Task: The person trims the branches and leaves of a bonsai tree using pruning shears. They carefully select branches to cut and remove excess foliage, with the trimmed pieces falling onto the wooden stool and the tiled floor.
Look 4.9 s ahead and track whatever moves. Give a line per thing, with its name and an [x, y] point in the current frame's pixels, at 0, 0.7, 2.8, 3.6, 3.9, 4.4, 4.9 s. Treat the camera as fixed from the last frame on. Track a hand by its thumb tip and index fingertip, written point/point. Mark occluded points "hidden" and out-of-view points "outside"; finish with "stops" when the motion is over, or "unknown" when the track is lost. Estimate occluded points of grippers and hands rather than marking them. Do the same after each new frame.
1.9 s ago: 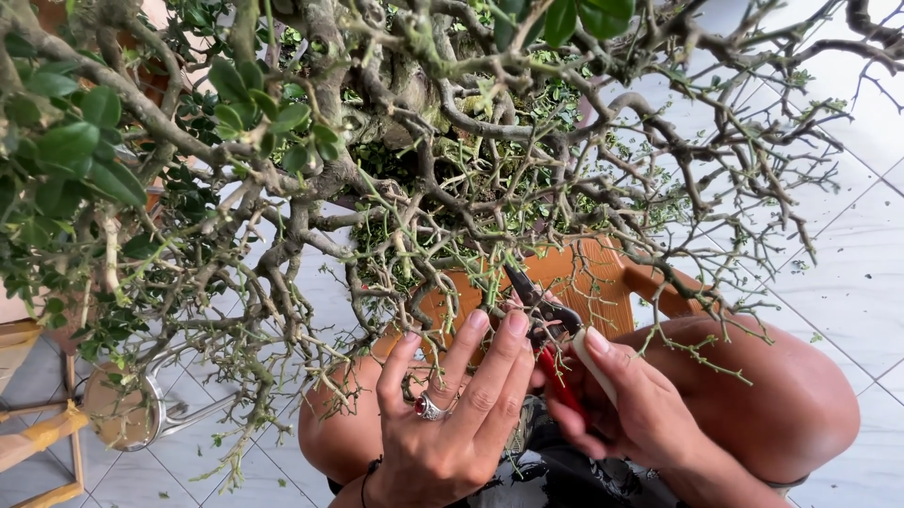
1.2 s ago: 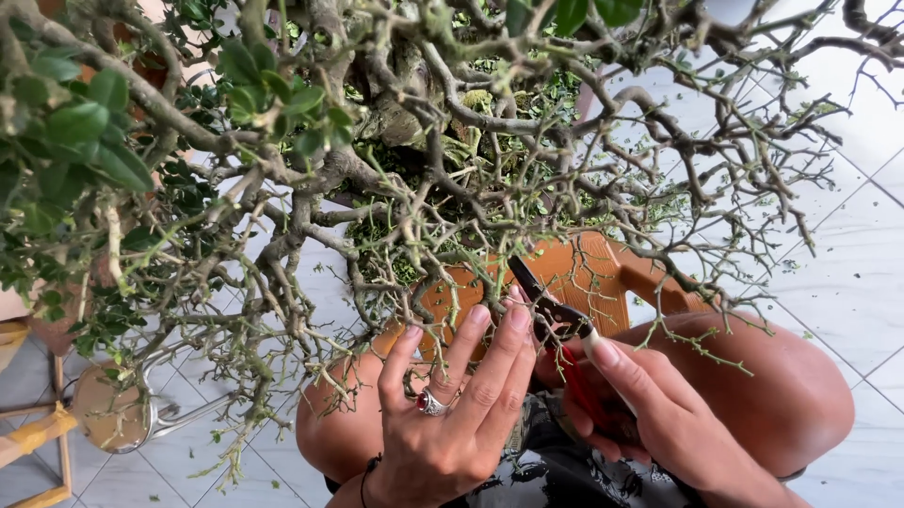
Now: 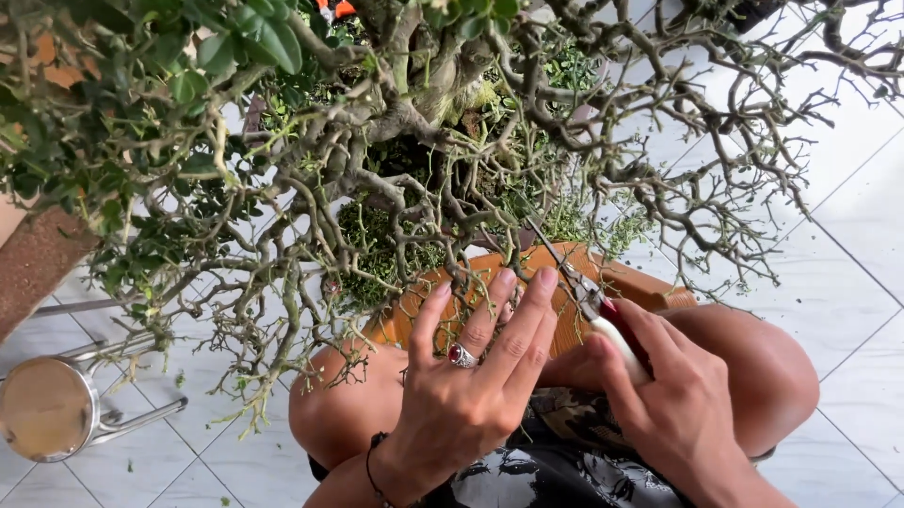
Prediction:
red and white pruning shears: [583, 292] [569, 280] [611, 215] [580, 193] [578, 183] [600, 174] [594, 180]
left hand: [544, 333]/[552, 308] [538, 334]/[550, 299] [523, 310]/[538, 287] [526, 326]/[545, 291] [525, 327]/[545, 280] [531, 320]/[546, 287] [537, 323]/[550, 288]
right hand: [599, 342]/[609, 301] [577, 319]/[615, 291] [629, 261]/[748, 186] [572, 237]/[702, 170] [572, 220]/[700, 162] [588, 216]/[714, 167] [581, 213]/[755, 223]

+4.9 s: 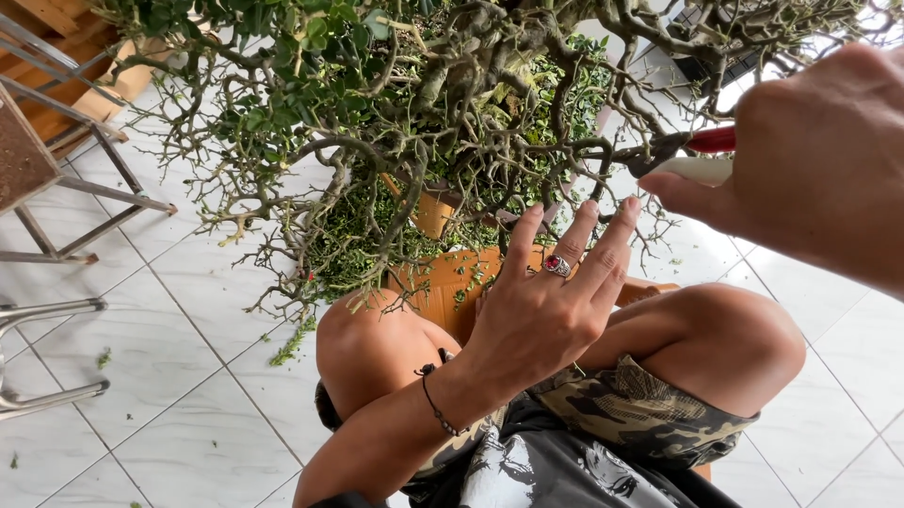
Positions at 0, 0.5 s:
right hand: [643, 180]/[795, 195] [660, 177]/[828, 192]

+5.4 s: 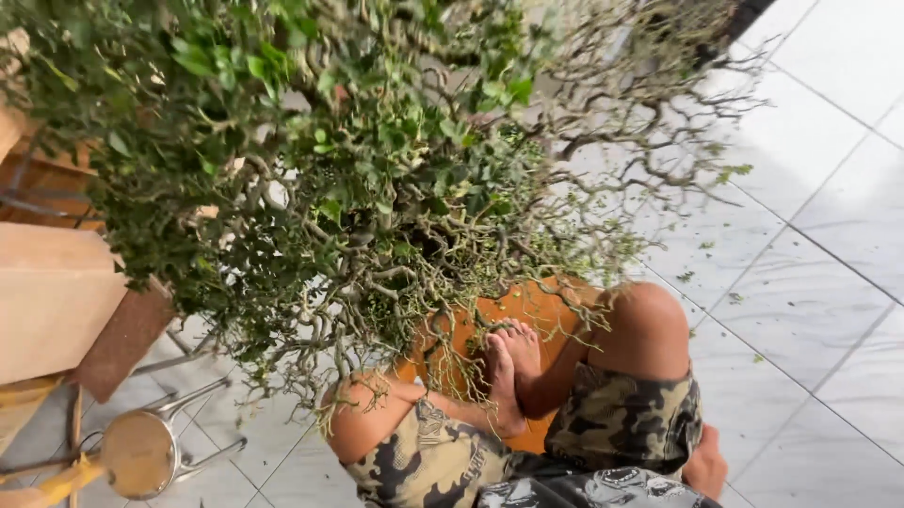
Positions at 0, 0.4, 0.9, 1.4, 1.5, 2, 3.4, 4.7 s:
red and white pruning shears: hidden hidden hidden [837, 286] [856, 220] [514, 195] [498, 187] [495, 181]

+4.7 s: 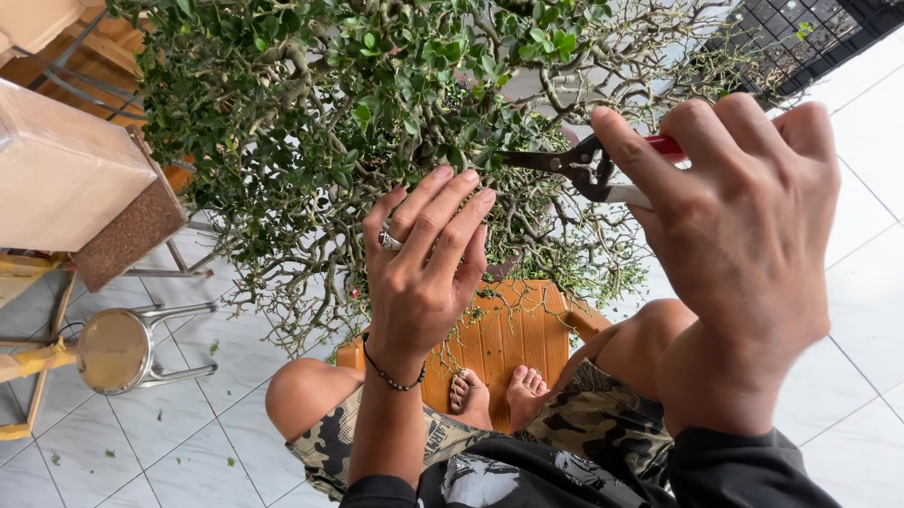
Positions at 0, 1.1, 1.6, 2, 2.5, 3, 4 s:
red and white pruning shears: [593, 168] [579, 176] [637, 186] [593, 223] [594, 221] [586, 214] [571, 217]
right hand: [615, 158]/[607, 114] [633, 130]/[603, 107] [667, 205]/[660, 145] [602, 240]/[600, 296] [600, 234]/[612, 302] [593, 228]/[607, 292] [566, 232]/[574, 297]

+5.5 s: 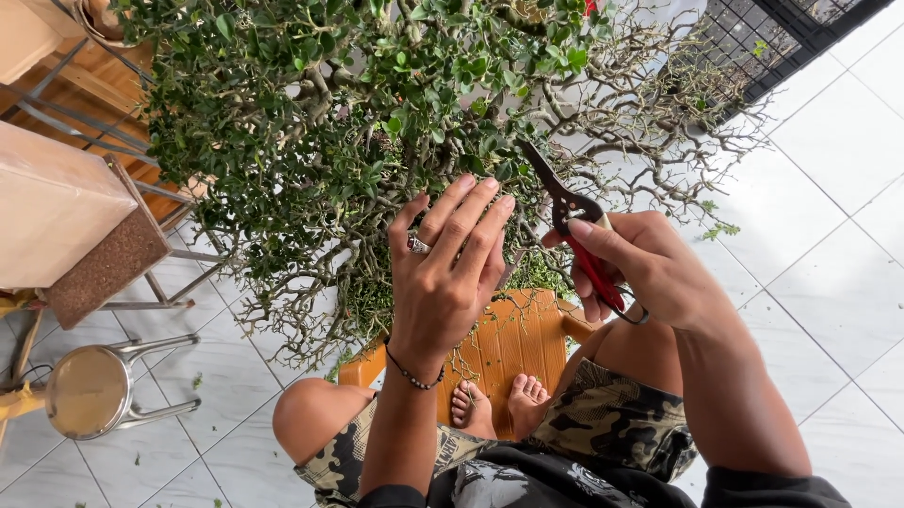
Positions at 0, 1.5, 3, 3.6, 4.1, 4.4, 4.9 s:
red and white pruning shears: [575, 214] [631, 182] [620, 170] [619, 171] [609, 163] [601, 161] [623, 164]
right hand: [572, 229]/[570, 280] [637, 216]/[629, 169] [675, 176]/[660, 141] [680, 167]/[652, 144] [662, 172]/[647, 133] [655, 172]/[638, 134] [652, 190]/[647, 140]

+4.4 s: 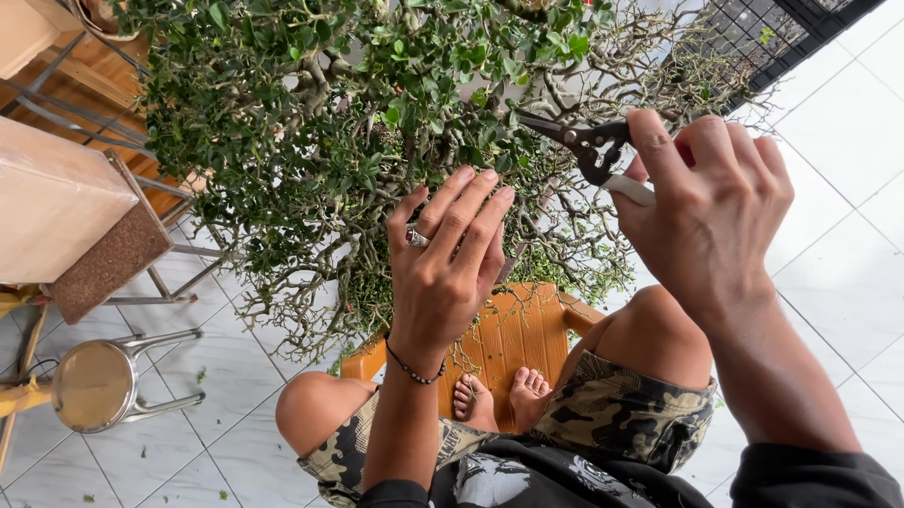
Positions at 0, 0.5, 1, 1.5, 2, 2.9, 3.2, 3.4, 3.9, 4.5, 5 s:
red and white pruning shears: [600, 150] [623, 153] [607, 147] [605, 146] [630, 131] [591, 163] [591, 158] [593, 152] [587, 164] [593, 172] [541, 188]
right hand: [655, 161]/[638, 121] [652, 180]/[647, 129] [644, 178]/[633, 139] [644, 186]/[623, 147] [666, 172]/[651, 140] [623, 194]/[595, 145] [626, 183]/[592, 142] [637, 177]/[605, 132] [662, 156]/[631, 131] [689, 165]/[643, 128] [622, 165]/[581, 125]

